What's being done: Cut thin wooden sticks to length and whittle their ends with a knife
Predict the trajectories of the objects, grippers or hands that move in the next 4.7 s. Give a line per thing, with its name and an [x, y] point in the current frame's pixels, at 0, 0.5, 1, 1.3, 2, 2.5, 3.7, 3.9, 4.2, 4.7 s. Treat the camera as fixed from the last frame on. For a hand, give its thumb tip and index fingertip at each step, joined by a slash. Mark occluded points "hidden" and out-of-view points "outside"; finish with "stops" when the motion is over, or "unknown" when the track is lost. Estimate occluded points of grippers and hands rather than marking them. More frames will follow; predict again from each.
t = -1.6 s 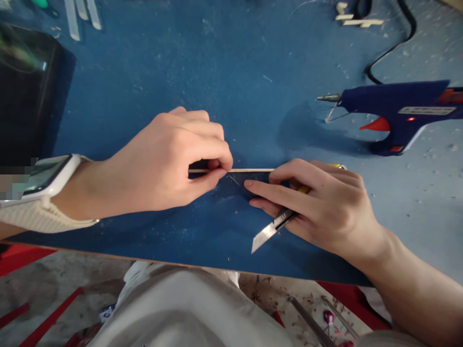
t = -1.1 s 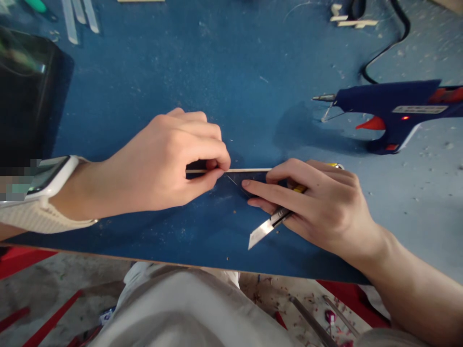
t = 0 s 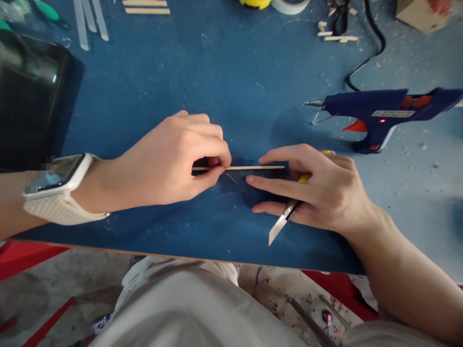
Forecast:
yellow utility knife: [301, 188] [299, 186] [299, 186] [299, 186] [298, 185] [298, 184] [315, 181] [319, 182] [269, 91] [259, 96]
right hand: [250, 201]/[248, 180] [251, 200]/[245, 181] [253, 200]/[247, 181] [252, 200]/[250, 181] [250, 200]/[250, 179] [251, 200]/[249, 179] [309, 185]/[281, 181] [296, 159]/[310, 175] [248, 118]/[268, 135] [241, 118]/[259, 135]

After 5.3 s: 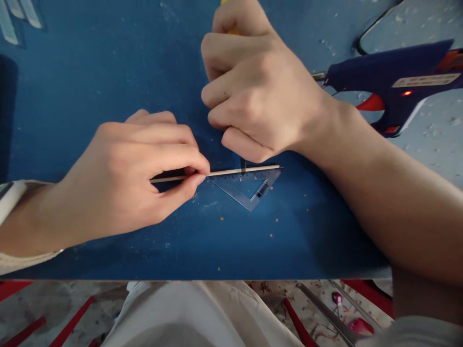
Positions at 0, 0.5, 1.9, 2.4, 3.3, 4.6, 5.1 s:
thin wooden stick: [213, 173] [213, 174] [214, 175] [214, 174] [215, 173] [197, 174] [197, 180]
yellow utility knife: [236, 77] [234, 82] [234, 81] [234, 82] [292, 222] [275, 166] [262, 191]
clear triangular set square: [247, 187] [247, 187] [247, 187] [247, 187] [241, 187] [176, 57] [176, 57]
left hand: [201, 159]/[199, 177] [198, 164]/[200, 179] [203, 162]/[203, 180] [203, 162]/[200, 181] [198, 166]/[198, 178] [197, 167]/[196, 173] [197, 176]/[194, 177]
right hand: [207, 112]/[234, 130] [194, 124]/[229, 129] [189, 136]/[229, 131] [192, 132]/[225, 133] [230, 263]/[230, 200] [248, 167]/[215, 169] [243, 193]/[223, 200]

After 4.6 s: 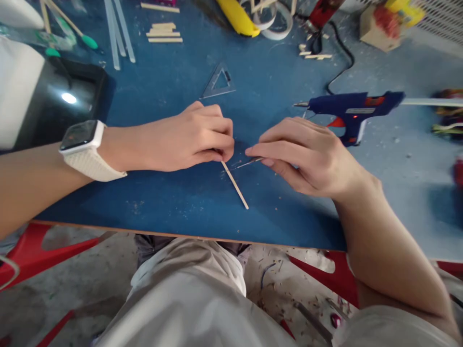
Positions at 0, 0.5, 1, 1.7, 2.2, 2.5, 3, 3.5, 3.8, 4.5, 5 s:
thin wooden stick: [223, 162] [223, 165] [221, 157] [219, 156] [219, 155] [218, 155] [218, 155] [218, 155] [217, 154] stops
yellow utility knife: [282, 151] [272, 171] [270, 167] [270, 168] [271, 168] [274, 167] [273, 168] [272, 169] [266, 171] [265, 171] [270, 168]
left hand: [226, 154]/[220, 163] [229, 158]/[217, 167] [231, 160]/[226, 174] [235, 168]/[226, 178] [235, 170]/[221, 181] [234, 170]/[220, 179] [233, 169]/[218, 181] [234, 168]/[218, 183] [236, 170]/[217, 178] [236, 172]/[215, 179] [230, 166]/[218, 171]
right hand: [263, 154]/[242, 154] [257, 175]/[244, 178] [249, 175]/[244, 175] [246, 173]/[245, 175] [247, 170]/[250, 174] [251, 169]/[252, 176] [252, 166]/[251, 176] [251, 171]/[254, 175] [245, 172]/[249, 177] [243, 172]/[246, 177] [248, 167]/[249, 171]

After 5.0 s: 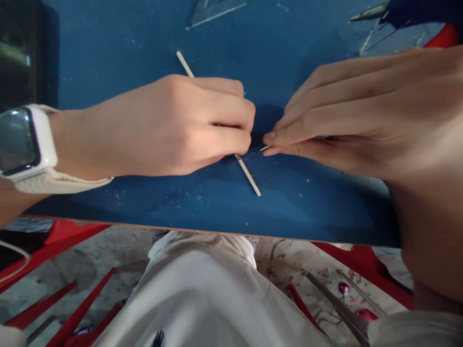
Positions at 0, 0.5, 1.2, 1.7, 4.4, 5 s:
yellow utility knife: [307, 137] [313, 133] [304, 137] [296, 141] [308, 130] [307, 133]
left hand: [242, 137]/[226, 148] [233, 117]/[258, 118] [230, 127]/[255, 127] [246, 134]/[235, 140] [236, 134]/[229, 135] [242, 130]/[228, 134]
right hand: [270, 139]/[271, 145] [277, 139]/[275, 144] [270, 140]/[269, 144] [270, 199]/[262, 174] [271, 136]/[253, 140] [272, 135]/[261, 141]

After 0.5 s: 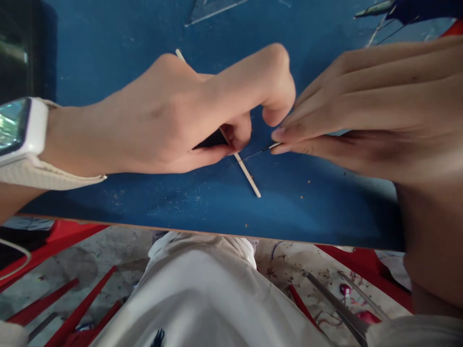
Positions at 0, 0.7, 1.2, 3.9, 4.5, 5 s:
thin wooden stick: [221, 128] [221, 129] [222, 119] [221, 118] [221, 117] [227, 114]
yellow utility knife: [317, 134] [307, 138] [299, 142] [312, 131] [311, 134] hidden
left hand: [234, 117]/[261, 118] [231, 127]/[257, 128] [247, 135]/[237, 140] [237, 135]/[230, 135] [244, 131]/[230, 134] [239, 114]/[241, 149]
right hand: [280, 140]/[278, 145] [272, 141]/[271, 144] [272, 201]/[264, 176] [274, 137]/[255, 141] [274, 136]/[263, 142] [279, 131]/[270, 145]

